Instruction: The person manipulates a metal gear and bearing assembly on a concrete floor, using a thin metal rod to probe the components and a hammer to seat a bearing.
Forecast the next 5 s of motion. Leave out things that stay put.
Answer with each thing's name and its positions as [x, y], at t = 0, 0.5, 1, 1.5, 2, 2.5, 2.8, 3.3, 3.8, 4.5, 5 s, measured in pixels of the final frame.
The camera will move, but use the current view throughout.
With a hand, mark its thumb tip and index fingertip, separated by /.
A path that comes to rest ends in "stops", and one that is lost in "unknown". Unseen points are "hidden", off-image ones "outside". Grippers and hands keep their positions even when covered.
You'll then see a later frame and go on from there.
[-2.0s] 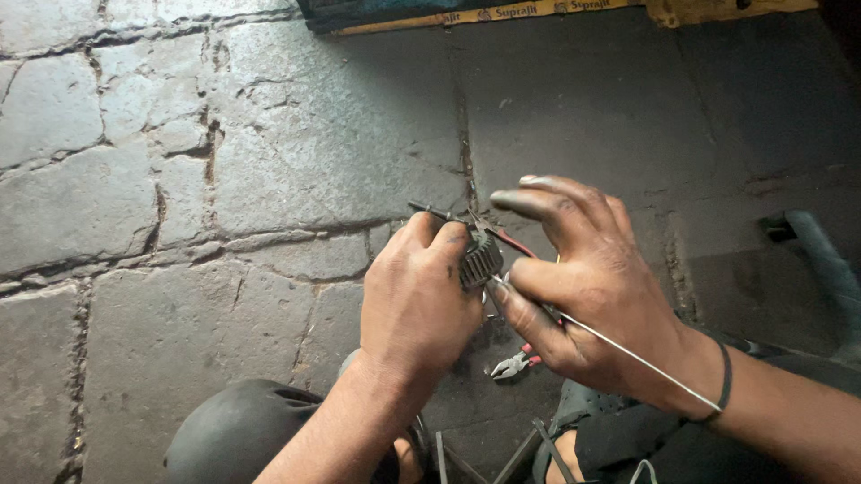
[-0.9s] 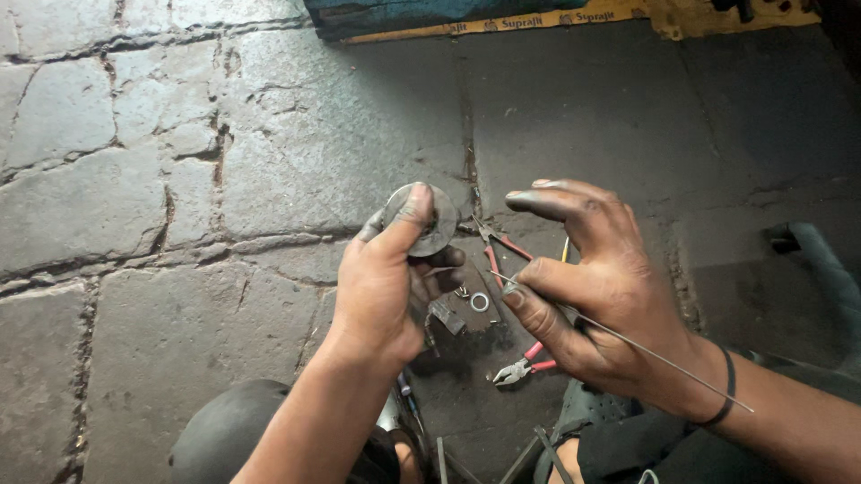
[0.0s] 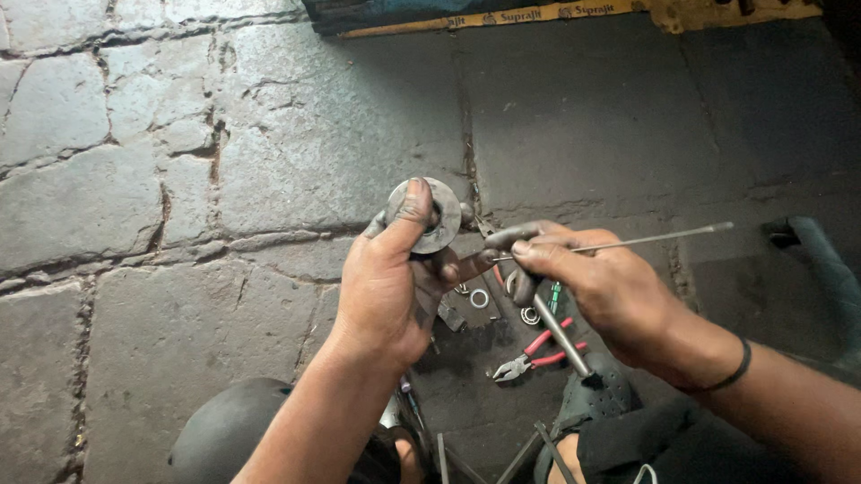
toothed metal gear: [425, 215] [449, 222] [448, 223] [450, 232] [460, 247] [463, 251] [467, 254] [471, 257] stops
thin metal rod: [612, 245] [583, 223] [620, 192] [597, 248] [632, 259] [623, 253] [628, 267] [622, 280] [622, 271] [636, 265] [638, 269]
left hand: [412, 184]/[438, 205] [463, 207]/[477, 217] [458, 205]/[471, 229] [486, 246]/[466, 235] [486, 255]/[454, 239] [487, 263]/[457, 242] [490, 270]/[463, 247] [493, 271]/[468, 236] [490, 270]/[470, 237] [501, 272]/[477, 246] [503, 271]/[489, 239]
right hand: [526, 252]/[504, 274] [531, 233]/[511, 272] [525, 237]/[521, 236] [539, 239]/[519, 239] [557, 262]/[533, 242] [546, 275]/[524, 257] [549, 277]/[534, 258] [537, 294]/[525, 272] [539, 295]/[524, 270] [551, 287]/[531, 264] [550, 285]/[531, 267]

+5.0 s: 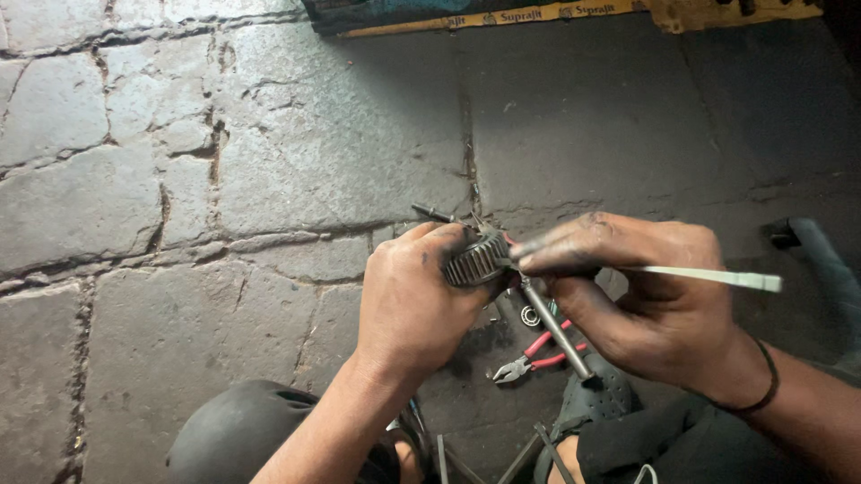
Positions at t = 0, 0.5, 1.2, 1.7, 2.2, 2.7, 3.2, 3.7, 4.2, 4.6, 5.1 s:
thin metal rod: [642, 269] [632, 265] [637, 216] [599, 202] [607, 204] [626, 268] [626, 262] [625, 254] [619, 242] [616, 268] [606, 273]
left hand: [505, 270]/[491, 239] [500, 271]/[479, 244] [506, 272]/[485, 242] [510, 272]/[494, 238] [493, 268]/[476, 245] [494, 276]/[463, 242] [493, 279]/[466, 247] [497, 279]/[473, 241] [495, 281]/[469, 248] [487, 281]/[467, 249] [487, 289]/[474, 249]
right hand: [553, 284]/[533, 266] [543, 277]/[533, 260] [551, 260]/[540, 250] [551, 236]/[541, 229] [554, 246]/[540, 240] [535, 287]/[521, 263] [542, 280]/[524, 261] [539, 272]/[521, 256] [538, 273]/[518, 258] [532, 274]/[515, 258] [529, 272]/[513, 255]

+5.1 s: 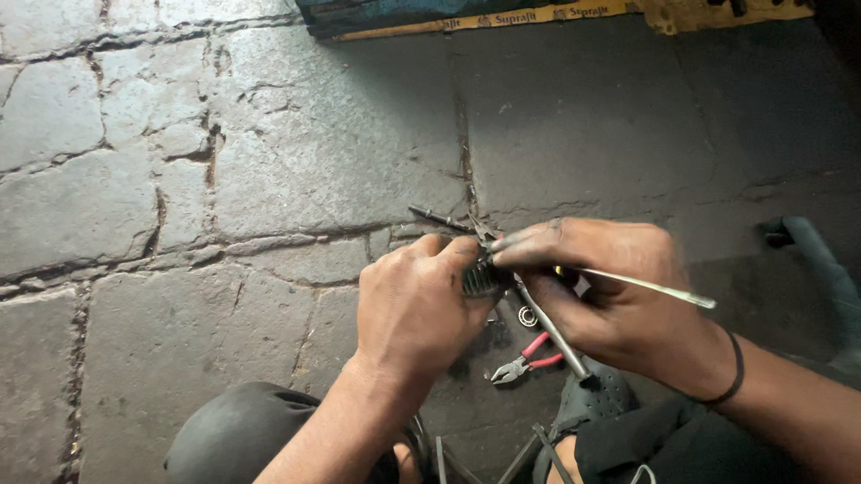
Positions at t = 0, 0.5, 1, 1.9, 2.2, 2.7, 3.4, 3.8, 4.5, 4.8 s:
thin metal rod: [603, 274] [659, 193] [648, 211] [589, 203] [603, 197] [632, 241] [595, 203] [620, 246] [600, 285] [600, 275]
left hand: [486, 291]/[473, 253] [503, 281]/[483, 243] [502, 272]/[478, 245] [501, 278]/[474, 242] [502, 278]/[472, 245] [493, 279]/[465, 242] [491, 273]/[460, 240] [491, 274]/[460, 244] [478, 287]/[456, 264] [482, 286]/[456, 260]
right hand: [527, 275]/[511, 258] [563, 226]/[541, 221] [556, 258]/[559, 229] [554, 235]/[550, 226] [558, 232]/[557, 222] [546, 276]/[541, 255] [541, 246]/[538, 241] [536, 280]/[529, 260] [519, 304]/[516, 280] [524, 298]/[516, 279]

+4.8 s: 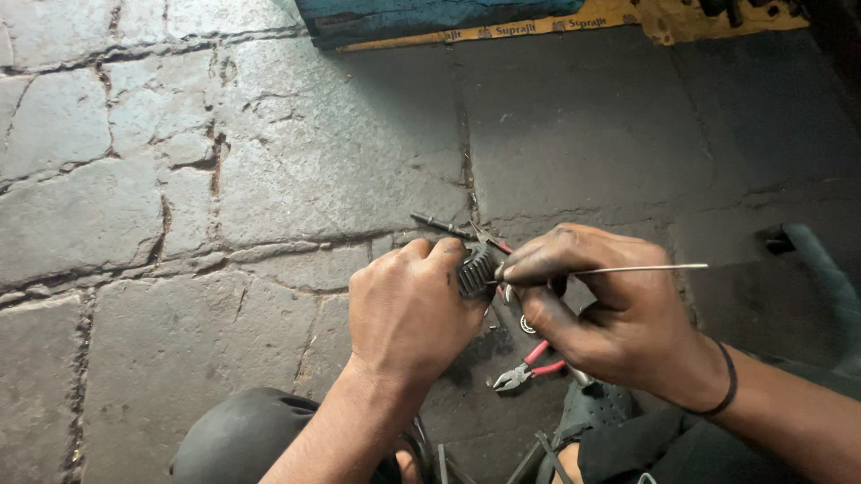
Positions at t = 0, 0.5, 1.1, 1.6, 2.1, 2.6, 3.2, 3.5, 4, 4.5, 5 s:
thin metal rod: [599, 272] [594, 276] [609, 265] [625, 248] [609, 254] [617, 244] [620, 247] [629, 250] [621, 252] [615, 268] [617, 251]
left hand: [482, 284]/[457, 258] [474, 283]/[452, 263] [472, 281]/[453, 246] [468, 279]/[454, 240] [469, 279]/[455, 239] stops
right hand: [524, 295]/[516, 276] [517, 293]/[510, 269] [527, 274]/[519, 257] [534, 278]/[522, 253] [527, 271]/[515, 253] [532, 258]/[521, 237] [535, 260]/[524, 242] [536, 268]/[525, 246] [532, 274]/[518, 253] [524, 269]/[514, 249] [529, 266]/[517, 245]

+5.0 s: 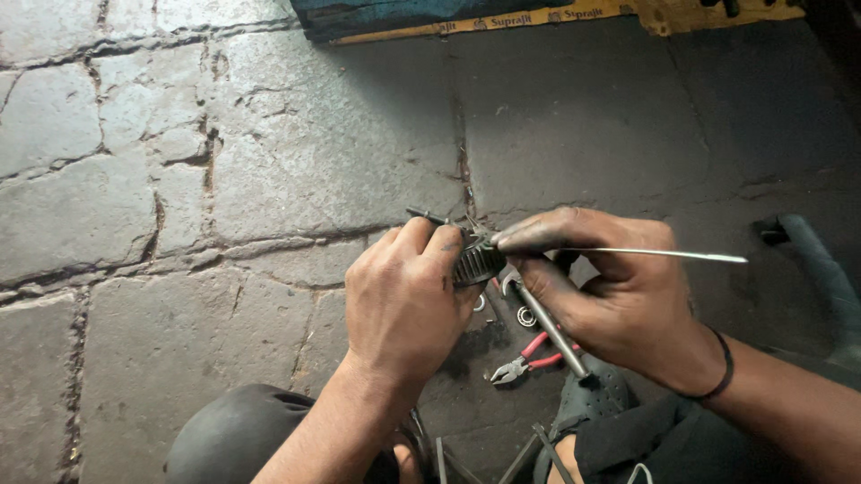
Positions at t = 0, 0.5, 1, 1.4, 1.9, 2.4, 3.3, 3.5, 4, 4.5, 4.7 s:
toothed metal gear: [476, 261] [475, 259] [473, 258] [482, 264] [476, 256] [471, 253] [476, 266] [485, 274] stops
thin metal rod: [615, 250] [615, 250] [628, 247] [635, 244] [654, 212] [631, 246] [612, 197] [594, 218] [566, 231] stops
left hand: [474, 281]/[457, 242] [475, 282]/[458, 242] [479, 277]/[455, 242] [473, 285]/[463, 240] [485, 267]/[461, 238] [474, 269]/[453, 233] [476, 281]/[457, 246] [473, 286]/[466, 249] [482, 284]/[473, 250] stops
right hand: [526, 265]/[514, 244] [522, 273]/[508, 255] [529, 265]/[516, 248] [533, 260]/[518, 242] [557, 231]/[535, 226] [533, 273]/[527, 251] [556, 233]/[551, 217] [538, 245]/[531, 240] [529, 250]/[523, 259] [525, 238]/[522, 258] [530, 228]/[519, 239]

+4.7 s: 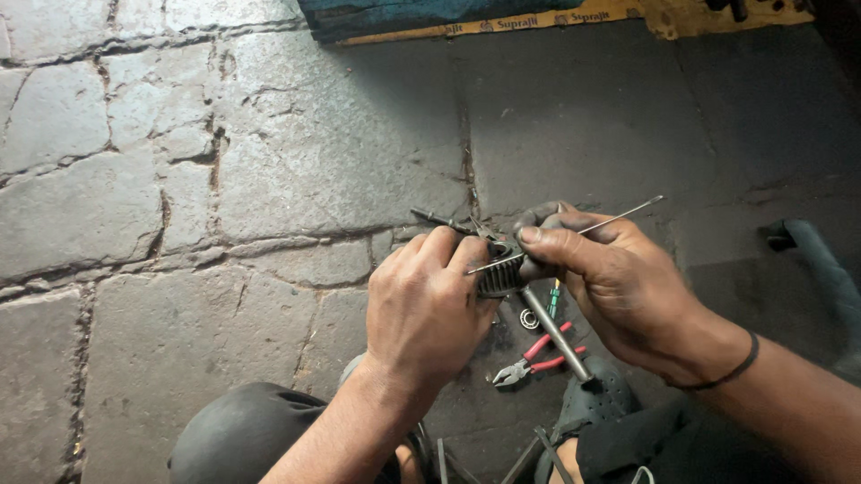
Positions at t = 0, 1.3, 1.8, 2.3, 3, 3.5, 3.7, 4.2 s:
toothed metal gear: [498, 272] [511, 274] [507, 270] [515, 274] [516, 276] [511, 273] stops
thin metal rod: [566, 235] [575, 220] [569, 224] [575, 228] [577, 224] [578, 223] [585, 219] [589, 211]
left hand: [493, 283]/[479, 256] [507, 298]/[492, 260] [495, 284]/[486, 250] [505, 292]/[495, 250] [509, 295]/[496, 256] [503, 290]/[489, 253] [506, 290]/[488, 258] [504, 292]/[487, 249]
right hand: [536, 229]/[526, 240] [560, 201]/[525, 227] [541, 214]/[514, 238] [543, 202]/[514, 231] [560, 198]/[547, 235] [547, 215]/[524, 225] [547, 220]/[528, 225] [554, 224]/[546, 218]

